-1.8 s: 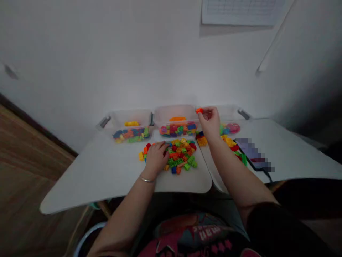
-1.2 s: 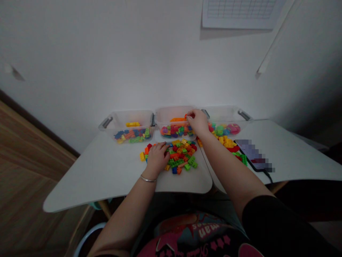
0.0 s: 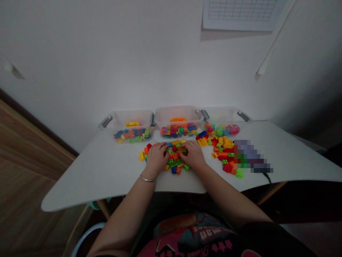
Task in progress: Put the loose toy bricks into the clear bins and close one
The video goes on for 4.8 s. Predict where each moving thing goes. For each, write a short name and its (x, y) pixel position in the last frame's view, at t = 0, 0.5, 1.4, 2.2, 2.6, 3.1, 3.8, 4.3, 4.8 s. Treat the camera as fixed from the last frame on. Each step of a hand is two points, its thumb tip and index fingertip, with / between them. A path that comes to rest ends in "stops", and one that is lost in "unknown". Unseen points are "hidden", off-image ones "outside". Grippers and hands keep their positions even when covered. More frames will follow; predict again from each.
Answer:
small yellow brick: hidden (186, 145) (179, 114) hidden hidden hidden hidden hidden hidden
light green brick: (195, 163) (195, 163) (195, 163) (195, 163) (196, 160) (197, 153) (198, 112) (181, 116) hidden
right hand: (180, 152)/(180, 149) (186, 147)/(186, 144) (178, 116)/(181, 113) (197, 162)/(195, 155) (197, 163)/(194, 157) (197, 156)/(196, 152) (197, 115)/(201, 113) (181, 117)/(184, 117) (185, 127)/(186, 120)

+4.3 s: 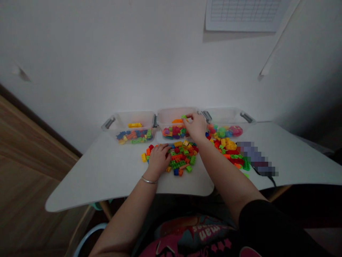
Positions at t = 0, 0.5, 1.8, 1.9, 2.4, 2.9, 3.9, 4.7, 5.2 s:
light green brick: hidden hidden (184, 149) (185, 148) (194, 120) (180, 113) hidden hidden hidden
small red brick: hidden hidden hidden hidden hidden hidden hidden (185, 147) (193, 123)
right hand: (184, 118)/(187, 118) (187, 128)/(189, 121) (184, 152)/(183, 147) (185, 151)/(184, 146) (193, 123)/(196, 119) (179, 114)/(181, 112) (177, 153)/(174, 146) (183, 149)/(182, 144) (192, 126)/(194, 121)

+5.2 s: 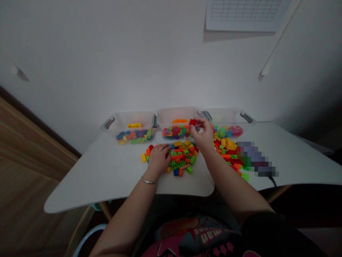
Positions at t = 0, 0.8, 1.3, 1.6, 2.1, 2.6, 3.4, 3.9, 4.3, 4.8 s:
small red brick: (193, 123) (178, 119) hidden hidden hidden hidden hidden hidden hidden hidden
small orange brick: hidden hidden hidden hidden hidden (192, 148) (203, 121) (187, 112) hidden hidden
right hand: (192, 126)/(194, 121) (181, 119)/(181, 114) (190, 135)/(191, 133) (191, 150)/(192, 143) (194, 149)/(192, 144) (191, 149)/(187, 145) (201, 124)/(203, 119) (186, 112)/(189, 110) (182, 118)/(183, 116) (189, 143)/(188, 140)

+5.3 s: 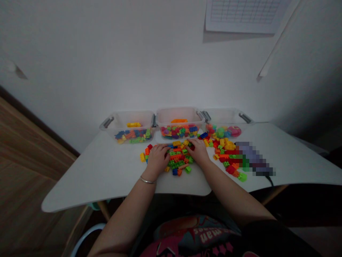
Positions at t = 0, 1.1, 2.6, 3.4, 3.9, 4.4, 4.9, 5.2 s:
long yellow brick: hidden hidden hidden (177, 144) (176, 145) (173, 135) (170, 116) hidden
left hand: (168, 153)/(171, 149) (179, 152)/(179, 147) (169, 119)/(168, 115) (173, 145)/(176, 142) (173, 146)/(175, 145) (172, 138)/(170, 134) (168, 118)/(166, 115) (172, 118)/(167, 118)
right hand: (187, 146)/(187, 141) (185, 151)/(183, 147) (188, 148)/(186, 143) (189, 147)/(187, 144) stops

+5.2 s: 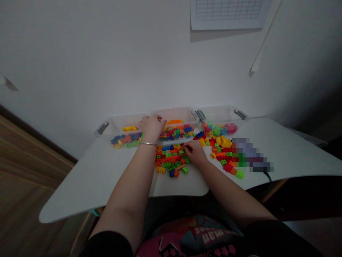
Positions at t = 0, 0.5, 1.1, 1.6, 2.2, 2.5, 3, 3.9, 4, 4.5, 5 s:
small yellow brick: hidden hidden hidden hidden (174, 148) (173, 147) (159, 129) hidden hidden hidden hidden
left hand: (166, 120)/(161, 120) (165, 133)/(164, 127) (181, 158)/(183, 149) (177, 156)/(177, 149) (174, 151)/(174, 147) (173, 150)/(172, 144) (162, 131)/(157, 126) (167, 119)/(164, 119) (166, 120)/(165, 117) (176, 149)/(177, 146) (177, 156)/(179, 152)
right hand: (185, 148)/(183, 148) (185, 148)/(182, 148) (185, 148)/(183, 147) (184, 150)/(179, 149) (183, 151)/(178, 148) stops

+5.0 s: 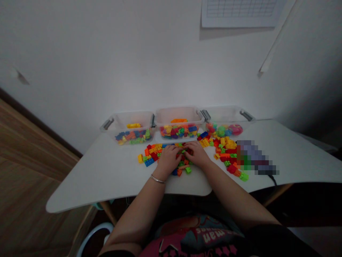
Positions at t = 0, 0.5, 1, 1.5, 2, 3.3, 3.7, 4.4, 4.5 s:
light green brick: hidden hidden hidden (183, 148) (162, 123) hidden hidden hidden hidden
left hand: (181, 154)/(182, 150) (182, 153)/(182, 150) (182, 152)/(182, 150) (184, 151)/(183, 146) (163, 126)/(160, 121) (160, 120)/(159, 113) (161, 153)/(152, 146) (168, 156)/(159, 147) (166, 154)/(159, 147)

